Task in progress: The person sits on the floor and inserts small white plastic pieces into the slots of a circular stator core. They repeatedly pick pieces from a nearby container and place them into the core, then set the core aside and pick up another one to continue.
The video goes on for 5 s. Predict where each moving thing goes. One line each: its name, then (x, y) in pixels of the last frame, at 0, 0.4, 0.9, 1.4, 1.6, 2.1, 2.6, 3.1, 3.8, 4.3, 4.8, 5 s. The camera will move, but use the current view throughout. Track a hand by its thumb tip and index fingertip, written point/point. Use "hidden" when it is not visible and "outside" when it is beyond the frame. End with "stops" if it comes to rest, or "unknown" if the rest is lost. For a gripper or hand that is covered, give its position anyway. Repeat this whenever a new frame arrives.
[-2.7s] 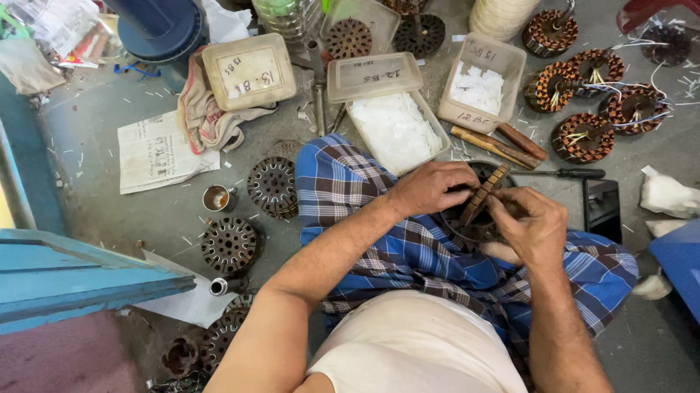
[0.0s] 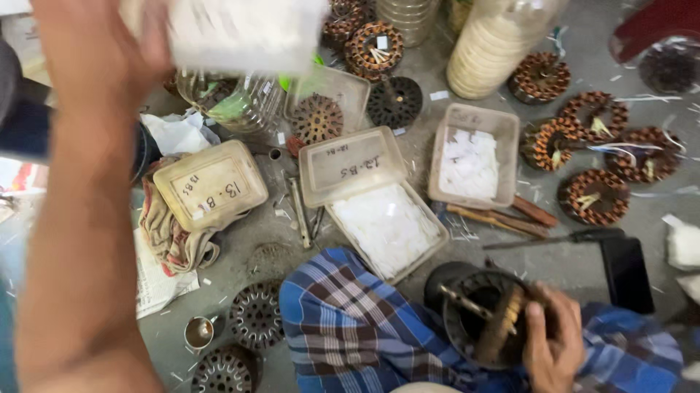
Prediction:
clear plastic tub of white pieces (11-BS): (232, 35) (475, 275) (512, 287) (505, 288) (502, 287) (485, 299) (502, 322) (507, 290) (383, 136) (342, 92) (342, 101) (342, 101)
clear plastic lid marked 11-BS: hidden hidden (585, 325) (566, 313) (547, 310) (498, 332) (523, 362) outside (656, 288) (609, 300) (582, 354) (584, 353)
brown slotted stator core on a shaft: (500, 323) (471, 260) (431, 175) stops
left hand: (163, 57)/(151, 22) (422, 351)/(434, 353) (475, 227)/(482, 197) (550, 223)/(544, 226) (548, 221)/(543, 224) (545, 229)/(545, 232) (553, 244)/(558, 255) (523, 261)/(553, 249) (306, 99)/(316, 40) (298, 88)/(296, 58) (346, 128)/(349, 116) (348, 123)/(344, 121)
right hand: (537, 304)/(544, 287) (631, 261)/(559, 218) (587, 250)/(566, 220) (594, 233)/(599, 244) (595, 225)/(609, 235) (577, 204)/(599, 213) (596, 221)/(614, 243) (667, 260)/(661, 277) (602, 282)/(622, 295) (573, 330)/(593, 341) (531, 345)/(538, 345) (549, 335)/(558, 332)

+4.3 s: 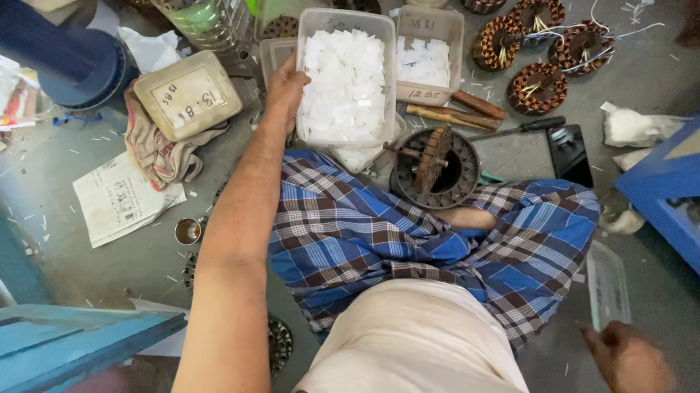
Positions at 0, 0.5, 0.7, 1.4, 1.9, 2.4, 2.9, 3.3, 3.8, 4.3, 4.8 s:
clear plastic lid marked 11-BS: (607, 289) (578, 344) (576, 335) stops
brown slotted stator core on a shaft: (433, 159) (433, 159) (433, 159) (433, 159) (433, 159) (433, 159) (433, 159) (433, 159) (433, 159) (413, 163) (415, 161)
small white plastic insert: hidden hidden hidden hidden (347, 112) (401, 180) (422, 204) (428, 205) (426, 219) (421, 165) (420, 166)
left hand: (306, 79)/(305, 49) (351, 119)/(355, 107) (354, 114)/(349, 112) (341, 113)/(336, 110) (365, 109)/(366, 102) (396, 184)/(398, 169) (415, 207)/(418, 195) (421, 210)/(422, 195) (425, 217)/(423, 213) (415, 188)/(402, 164) (415, 189)/(407, 164)
right hand: (577, 329)/(598, 340) (533, 343)/(541, 344) (552, 333)/(562, 330) (507, 264)/(522, 254) (488, 205)/(499, 187) (458, 195)/(472, 174) (449, 222)/(457, 205) (437, 215)/(439, 207) (432, 228)/(434, 215) (427, 171)/(432, 159) (423, 171)/(428, 157)

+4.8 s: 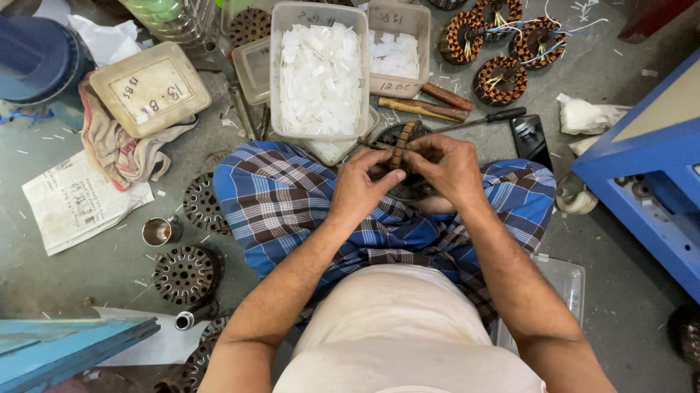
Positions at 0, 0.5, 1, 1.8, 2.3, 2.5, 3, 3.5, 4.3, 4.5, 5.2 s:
small white plastic insert: hidden hidden hidden hidden hidden (394, 163) (416, 199) (415, 204) (409, 162) (406, 160) hidden
left hand: (403, 174)/(395, 151) (400, 167)/(396, 151) (400, 166)/(391, 145) (328, 104)/(329, 100) (349, 110)/(343, 108) (394, 175)/(389, 173) (411, 214)/(409, 211) (409, 209)/(407, 203) (402, 179)/(387, 163) (401, 170)/(395, 159) (400, 158)/(392, 143)
right hand: (410, 157)/(414, 143) (410, 155)/(412, 145) (410, 156)/(412, 146) (438, 172)/(440, 161) (438, 180)/(438, 169) (427, 187)/(423, 173) (424, 202)/(425, 197) (422, 205)/(419, 200) (414, 170)/(416, 157) (412, 162)/(415, 149) (407, 148)/(410, 135)

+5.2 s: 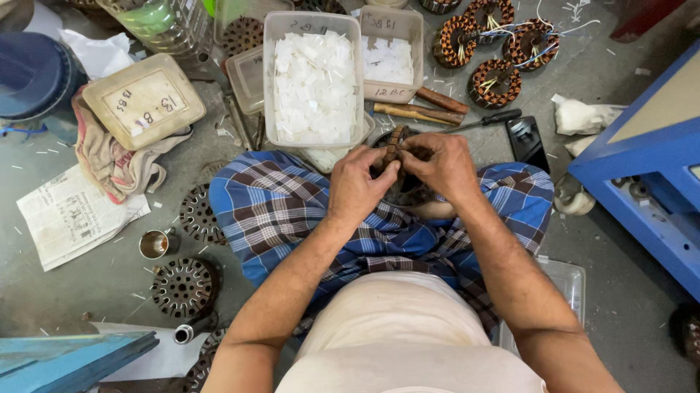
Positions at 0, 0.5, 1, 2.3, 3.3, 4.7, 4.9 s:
left hand: (398, 165)/(390, 150) (396, 168)/(391, 151) (398, 168)/(385, 146) (398, 204)/(399, 198) (396, 180)/(382, 173) (374, 135)/(369, 127) (335, 119)/(334, 101)
right hand: (405, 154)/(407, 141) (406, 152)/(408, 147) (407, 158)/(408, 145) (411, 206)/(412, 200) (403, 161)/(405, 151) (412, 171)/(415, 151) (423, 184)/(424, 168)

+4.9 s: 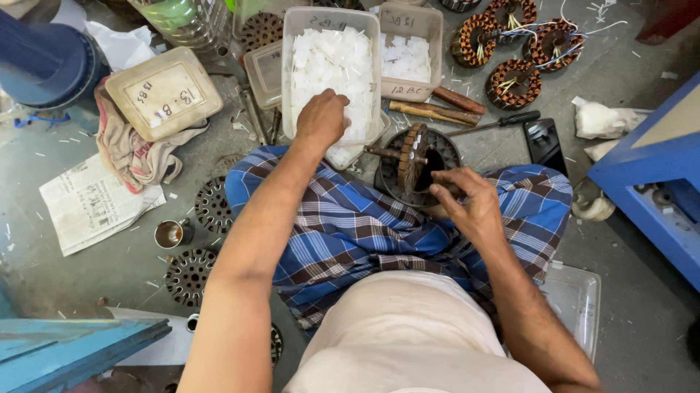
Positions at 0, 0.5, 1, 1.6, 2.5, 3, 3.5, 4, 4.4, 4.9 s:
small white plastic insert: hidden hidden (419, 208) (421, 228) (423, 217) (415, 233) (417, 178) (413, 166) (410, 157) (406, 157)
left hand: (347, 121)/(348, 103) (344, 100)/(342, 97) (415, 196)/(420, 188) (415, 220)/(422, 221) (415, 219)/(413, 209) (413, 232)/(410, 227) (407, 194)/(390, 173) (403, 174)/(396, 156) (402, 173)/(396, 151) (399, 170)/(393, 151)
right hand: (433, 189)/(435, 173) (440, 194)/(442, 181) (434, 207)/(436, 196) (431, 228)/(437, 218) (426, 229)/(429, 213) (421, 232)/(421, 225) (421, 187)/(425, 174) (415, 163)/(419, 150) (418, 163)/(421, 152) (409, 159)/(411, 150)

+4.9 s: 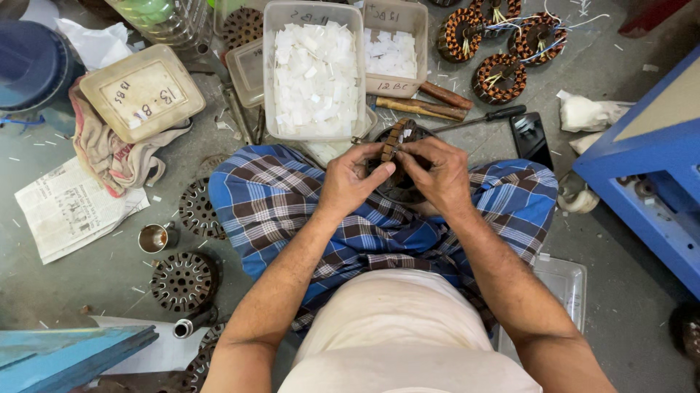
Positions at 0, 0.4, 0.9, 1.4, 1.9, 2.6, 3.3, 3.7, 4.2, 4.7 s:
brown slotted stator core on a shaft: (395, 145) (398, 147) (402, 158) (402, 158) (402, 158) (402, 158) (402, 158) (402, 158) (397, 150) (397, 151)
small white plastic insert: hidden hidden (354, 190) (394, 201) (409, 215) (411, 222) (408, 243) (412, 183) hidden hidden
left hand: (392, 167)/(385, 148) (394, 169)/(383, 142) (344, 153)/(369, 154) (378, 189)/(403, 186) (399, 215)/(401, 199) (410, 225)/(410, 220) (404, 239)/(398, 237) (392, 194)/(378, 178) (393, 183)/(382, 161) (392, 184)/(382, 162)
right hand: (401, 155)/(403, 147) (405, 160)/(406, 148) (394, 189)/(397, 171) (401, 207)/(405, 193) (419, 223)/(418, 207) (424, 228)/(425, 220) (417, 256)/(419, 240) (416, 191)/(418, 179) (401, 169)/(404, 156) (406, 176)/(401, 161)

